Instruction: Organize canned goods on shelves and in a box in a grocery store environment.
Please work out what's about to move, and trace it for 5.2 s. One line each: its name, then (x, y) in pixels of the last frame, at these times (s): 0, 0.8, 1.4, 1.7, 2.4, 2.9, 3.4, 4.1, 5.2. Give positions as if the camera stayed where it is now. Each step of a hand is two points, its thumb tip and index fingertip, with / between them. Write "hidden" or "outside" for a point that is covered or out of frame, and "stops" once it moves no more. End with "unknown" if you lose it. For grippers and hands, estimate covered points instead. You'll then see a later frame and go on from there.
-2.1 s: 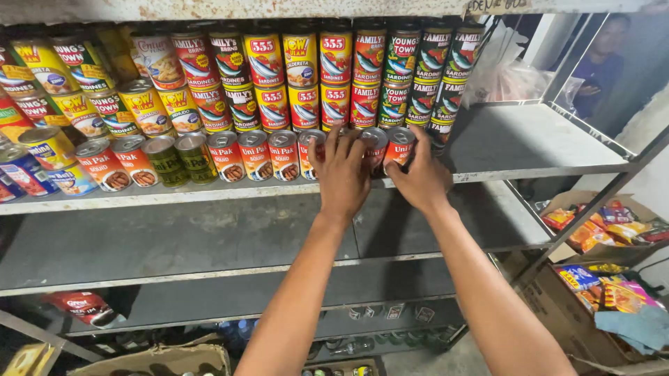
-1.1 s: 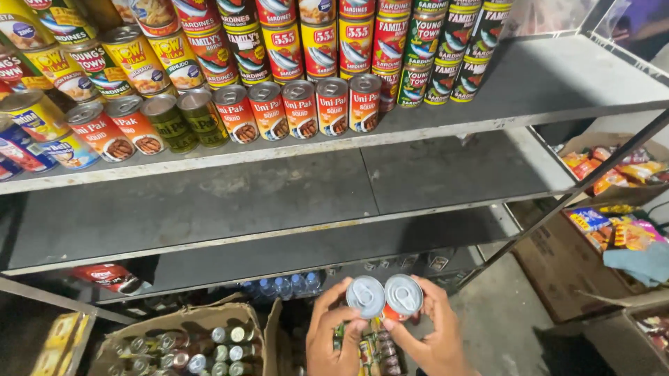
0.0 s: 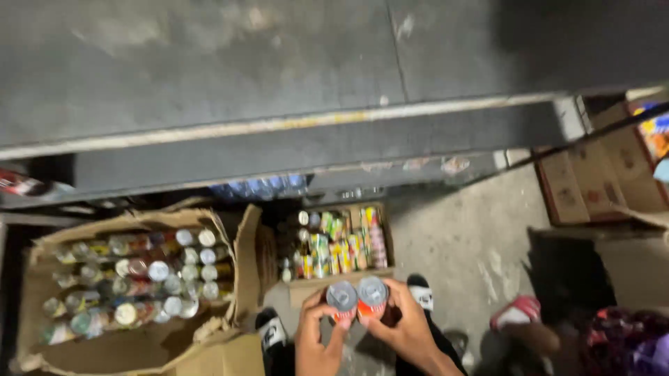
red Uni-Pak squid can: (372, 297) (382, 267) (377, 248) (372, 232) (368, 224) (368, 224) (368, 224) (368, 224) hidden
red Uni-Pak squid can: (342, 301) (368, 280) (365, 248) (361, 235) (366, 237) (374, 231) (374, 205) (371, 213) (371, 213)
left hand: (348, 314)/(336, 306) (372, 281)/(366, 275) (369, 253)/(364, 248) (366, 240)/(360, 237) (369, 240)/(363, 235) (366, 239)/(365, 233) (357, 231)/(351, 224) (360, 231)/(355, 222) (344, 228)/(334, 223)
right hand: (365, 320)/(377, 283) (379, 284)/(386, 267) (375, 254)/(381, 238) (370, 230)/(374, 219) (373, 225)/(373, 223) (371, 238)/(378, 227) (371, 214)/(377, 208) (363, 234)/(366, 225) (366, 236)/(366, 231)

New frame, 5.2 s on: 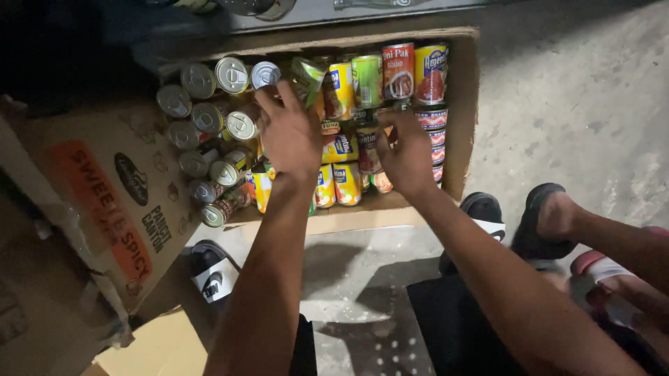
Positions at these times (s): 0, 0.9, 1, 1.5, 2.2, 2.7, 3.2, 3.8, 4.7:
light green Fresca tuna can: (305, 81) (397, 141) (396, 135) (395, 134) (398, 139) stops
short green Del Monte can: (287, 138) (287, 138) (287, 138) (287, 138) (287, 138) (280, 148) (260, 175) (269, 171) (377, 237)
yellow Argentina can: (369, 149) (371, 147) (369, 141) (368, 142) (350, 156) (365, 137) (372, 150) stops
left hand: (313, 105)/(281, 85) (368, 169)/(369, 138) (365, 166)/(367, 136) (362, 161)/(361, 140) (347, 173)/(337, 147) (289, 172)/(262, 140) (283, 196)/(259, 174) (285, 187)/(258, 162) (381, 242)/(359, 216)
right hand: (380, 131)/(381, 116) (389, 157)/(407, 158) (391, 156)/(415, 143) (400, 164)/(404, 145) (369, 161)/(376, 135) (339, 181)/(328, 156) (322, 176)/(316, 155) (326, 156)/(326, 150) (386, 252)/(397, 220)

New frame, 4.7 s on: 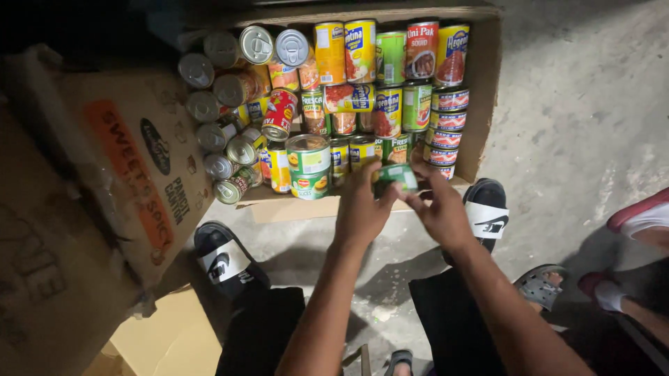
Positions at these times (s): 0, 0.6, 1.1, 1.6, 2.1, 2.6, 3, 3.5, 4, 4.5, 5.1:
short green Del Monte can: (395, 181) (413, 155) (402, 155) (409, 155) (408, 149) (412, 145) (407, 156) stops
short green Del Monte can: (308, 155) (308, 155) (308, 155) (343, 163) (399, 189) (416, 171) (411, 175) (412, 184) (406, 183) stops
left hand: (399, 186)/(378, 162) (409, 168)/(399, 148) (357, 175)/(334, 156) (352, 175)/(329, 153) (405, 194)/(383, 170) (426, 172)/(399, 153) (416, 187)/(394, 168) (407, 191)/(382, 161) (370, 186)/(358, 158) (347, 164)/(337, 144) (324, 186)/(289, 167)
right hand: (403, 196)/(413, 167) (415, 174)/(433, 159) (408, 173)/(421, 133) (416, 171)/(428, 136) (419, 166)/(425, 130) (430, 170)/(422, 125) (427, 197)/(432, 150) (416, 188)/(430, 148) (412, 180)/(432, 149) (369, 165)/(364, 147) (386, 226)/(378, 200)

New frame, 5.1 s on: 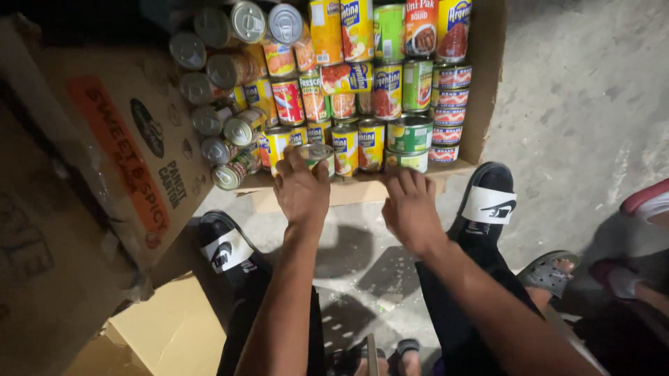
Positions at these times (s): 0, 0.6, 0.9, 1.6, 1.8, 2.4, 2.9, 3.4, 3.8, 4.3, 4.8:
short green Del Monte can: (314, 161) (342, 161) (352, 143) (379, 131) (352, 112) (339, 103) stops
left hand: (323, 165)/(286, 145) (336, 159)/(317, 153) (353, 144)/(331, 143) (334, 128)/(317, 105) (329, 130)/(307, 121) (344, 144)/(331, 125) (339, 146)/(329, 136) (328, 148)/(316, 135) (330, 178)/(309, 156) (172, 138)/(78, 15) unknown
right hand: (389, 205)/(381, 178) (341, 202)/(360, 150) (358, 176)/(375, 136) (367, 148)/(403, 113) (341, 123)/(370, 99) (331, 105)/(367, 83) (368, 112)/(391, 93) (389, 153)/(399, 150) (397, 180)/(413, 160) (291, 60)/outside unknown

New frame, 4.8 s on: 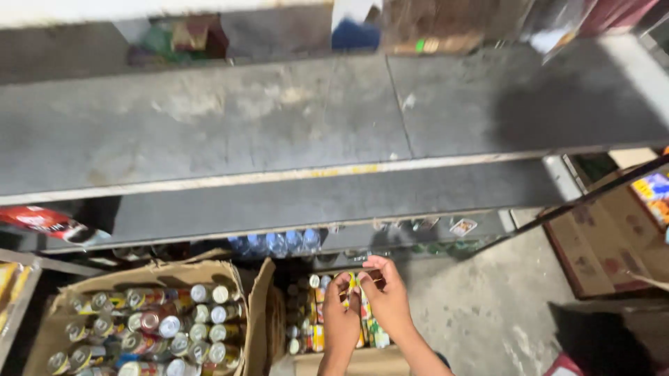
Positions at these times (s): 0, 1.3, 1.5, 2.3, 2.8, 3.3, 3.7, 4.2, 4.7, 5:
red Uni-Pak squid can: hidden outside outside outside outside (403, 294) outside outside (361, 341) (358, 337)
red Uni-Pak squid can: hidden outside outside outside outside (362, 295) outside outside (347, 342) (343, 332)
left hand: (356, 291)/(346, 275) outside outside outside (428, 11)/outside (368, 311)/(350, 283) outside outside/(342, 366) (349, 342)/(342, 332) (346, 332)/(340, 323)
right hand: (363, 277)/(368, 262) outside outside outside (484, 27)/outside (404, 312)/(419, 271) outside/(383, 375) outside/(375, 361) (360, 343)/(366, 331) (357, 341)/(364, 328)

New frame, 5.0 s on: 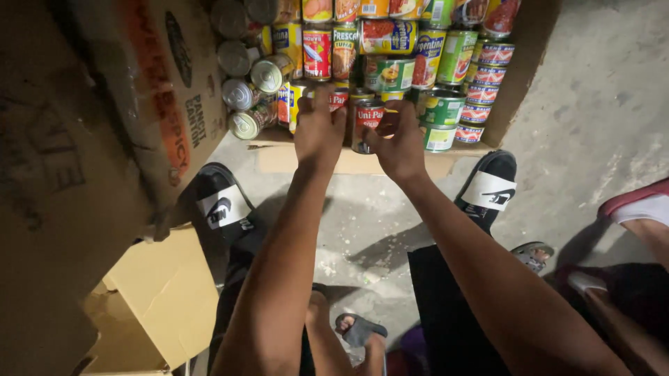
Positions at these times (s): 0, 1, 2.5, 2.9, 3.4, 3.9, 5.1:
red Uni-Pak squid can: (367, 124) (355, 120) (333, 113) (334, 113) (331, 115) (333, 112) hidden
red Uni-Pak squid can: (334, 107) (332, 107) (310, 110) (312, 106) (309, 109) (307, 113) hidden
left hand: (343, 108)/(331, 85) (307, 110)/(282, 106) (309, 123)/(292, 100) (305, 112)/(295, 98) (309, 120)/(297, 102) (344, 150)/(343, 125) unknown
right hand: (366, 131)/(388, 107) (352, 125)/(375, 102) (374, 134)/(363, 110) (348, 132)/(344, 107) (350, 129)/(336, 101) (384, 146)/(382, 122) unknown

